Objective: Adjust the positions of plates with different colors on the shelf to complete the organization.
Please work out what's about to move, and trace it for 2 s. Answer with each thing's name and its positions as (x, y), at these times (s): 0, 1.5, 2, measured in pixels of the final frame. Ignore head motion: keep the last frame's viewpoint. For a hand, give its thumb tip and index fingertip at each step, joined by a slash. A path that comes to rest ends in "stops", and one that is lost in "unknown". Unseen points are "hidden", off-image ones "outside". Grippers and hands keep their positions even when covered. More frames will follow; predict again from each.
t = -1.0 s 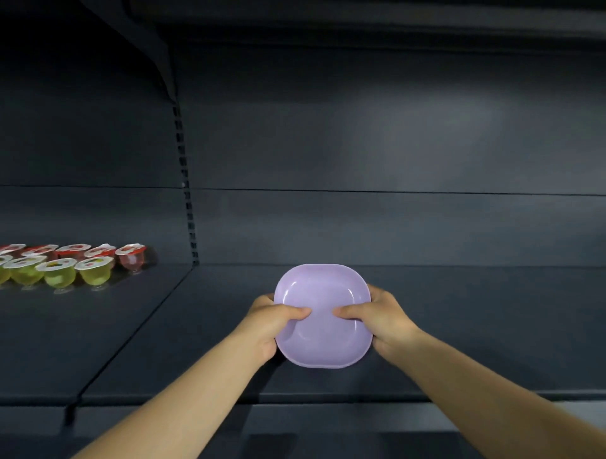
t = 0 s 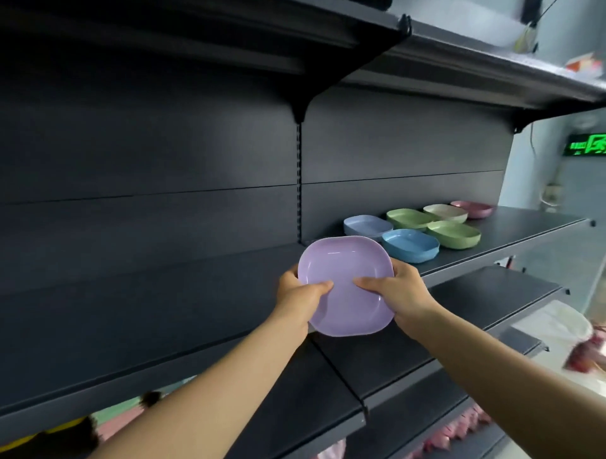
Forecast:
stack of purple square plates: (347, 286) (493, 225) (486, 230)
left hand: (330, 278)/(316, 263) (492, 223)/(470, 221) (484, 227)/(462, 225)
right hand: (354, 281)/(357, 266) (497, 222)/(492, 219) (488, 228)/(485, 230)

